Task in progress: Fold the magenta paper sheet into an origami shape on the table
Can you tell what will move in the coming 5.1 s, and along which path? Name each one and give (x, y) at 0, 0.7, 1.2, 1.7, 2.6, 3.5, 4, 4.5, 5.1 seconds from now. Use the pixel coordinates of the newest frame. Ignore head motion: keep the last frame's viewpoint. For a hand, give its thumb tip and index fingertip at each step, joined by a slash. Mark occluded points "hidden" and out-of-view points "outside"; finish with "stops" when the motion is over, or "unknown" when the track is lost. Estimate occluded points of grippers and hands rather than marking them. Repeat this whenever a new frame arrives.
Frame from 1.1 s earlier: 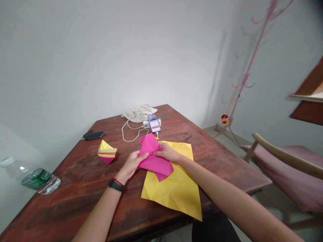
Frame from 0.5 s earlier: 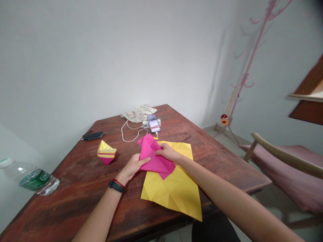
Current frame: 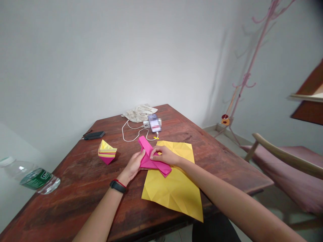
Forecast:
magenta paper sheet: (151, 159) (156, 168) (158, 174) (154, 165) (148, 159) (148, 156) (152, 156) (151, 154) (149, 161)
left hand: (147, 150)/(151, 153) (155, 160)/(156, 163) (159, 166)/(158, 171) (154, 158)/(152, 155) (153, 158)/(148, 158) (152, 155)/(147, 150) (147, 159)/(146, 143) (144, 151)/(145, 144) (143, 150)/(146, 148)
right hand: (151, 158)/(152, 159) (151, 151)/(154, 149) (155, 147)/(160, 153) (160, 141)/(161, 146) (154, 144)/(156, 149) (151, 153)/(149, 153) (154, 154)/(152, 154) (158, 153)/(150, 144) (156, 157)/(148, 151)

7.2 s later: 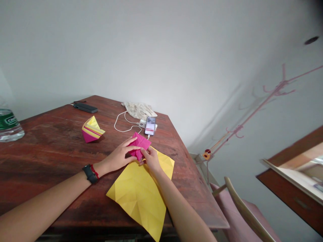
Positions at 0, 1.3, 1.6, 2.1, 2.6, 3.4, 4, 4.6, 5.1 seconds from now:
left hand: (136, 157)/(141, 149) (133, 157)/(135, 159) (135, 159)/(135, 162) (134, 157)/(135, 160) (135, 159)/(136, 161) (134, 156)/(136, 153) (134, 154)/(137, 150) (135, 157)/(138, 148) (135, 156)/(136, 152)
right hand: (140, 148)/(139, 150) (141, 148)/(140, 150) (140, 148)/(140, 150) (135, 157)/(139, 154) (139, 156)/(140, 151) (136, 153)/(137, 151) (137, 152)/(137, 151) (139, 151)/(137, 149) (143, 149)/(147, 143)

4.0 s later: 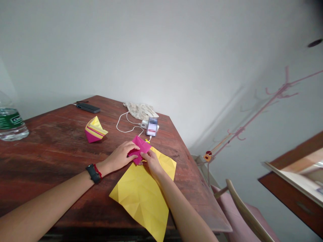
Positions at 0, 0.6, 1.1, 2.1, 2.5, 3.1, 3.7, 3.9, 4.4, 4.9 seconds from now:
left hand: (137, 155)/(140, 151) (137, 158)/(141, 149) (138, 157)/(139, 153) (139, 156)/(141, 151) (139, 154)/(141, 151) (139, 149)/(140, 148) stops
right hand: (140, 153)/(139, 152) (142, 152)/(140, 150) (146, 150)/(149, 144) (147, 151)/(152, 142) (146, 150)/(147, 146) (150, 147)/(144, 147) (144, 151)/(143, 147) (143, 153)/(144, 146) (143, 153)/(145, 145) (142, 152)/(143, 151)

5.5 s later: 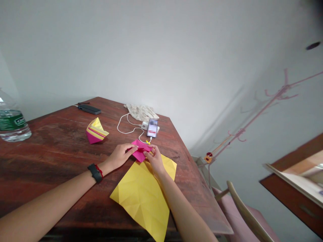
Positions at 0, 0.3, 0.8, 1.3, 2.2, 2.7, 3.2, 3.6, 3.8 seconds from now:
left hand: (138, 149)/(139, 150) (136, 147)/(137, 144) (135, 147)/(135, 146) (135, 147)/(135, 147) (133, 143)/(125, 150) (134, 148)/(134, 144) (132, 148)/(134, 145) (135, 150)/(136, 148) (136, 149)/(136, 149)
right hand: (144, 151)/(148, 148) (145, 150)/(148, 148) (142, 152)/(143, 150) (146, 149)/(147, 149) (146, 149)/(148, 153) (145, 150)/(145, 148) (146, 150)/(145, 150) (146, 151)/(144, 154) (148, 149)/(145, 153)

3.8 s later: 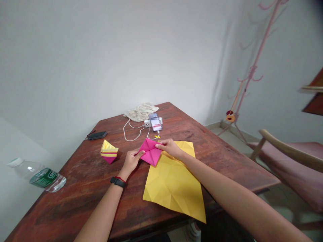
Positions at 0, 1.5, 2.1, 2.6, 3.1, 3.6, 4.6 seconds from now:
left hand: (145, 151)/(147, 150) (150, 155)/(150, 151) (150, 154)/(150, 148) (148, 153)/(148, 149) (150, 153)/(144, 145) (150, 154)/(149, 151) (148, 152)/(143, 142)
right hand: (155, 146)/(156, 150) (154, 146)/(155, 151) (154, 146)/(155, 151) (152, 149)/(156, 152) (151, 153)/(156, 154) (151, 155)/(155, 156) (152, 149)/(155, 148)

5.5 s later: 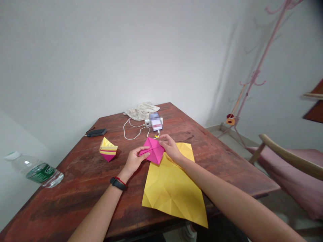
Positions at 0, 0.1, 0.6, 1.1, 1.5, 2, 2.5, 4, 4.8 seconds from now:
magenta paper sheet: (154, 151) (154, 151) (153, 150) (153, 150) (151, 148) (149, 147) (151, 148) (151, 159) (152, 160)
left hand: (150, 155)/(149, 148) (150, 155)/(149, 148) (149, 153)/(148, 147) (150, 154)/(147, 146) (148, 153)/(146, 145) (146, 151)/(143, 143) (146, 150)/(146, 149) (143, 146)/(150, 154) (151, 157)/(147, 146)
right hand: (158, 142)/(160, 139) (158, 142)/(160, 141) (158, 141)/(158, 142) (157, 141)/(158, 143) (154, 147)/(155, 141) (154, 148)/(155, 141) (156, 144)/(157, 145) (152, 152)/(155, 153) (151, 153)/(154, 153)

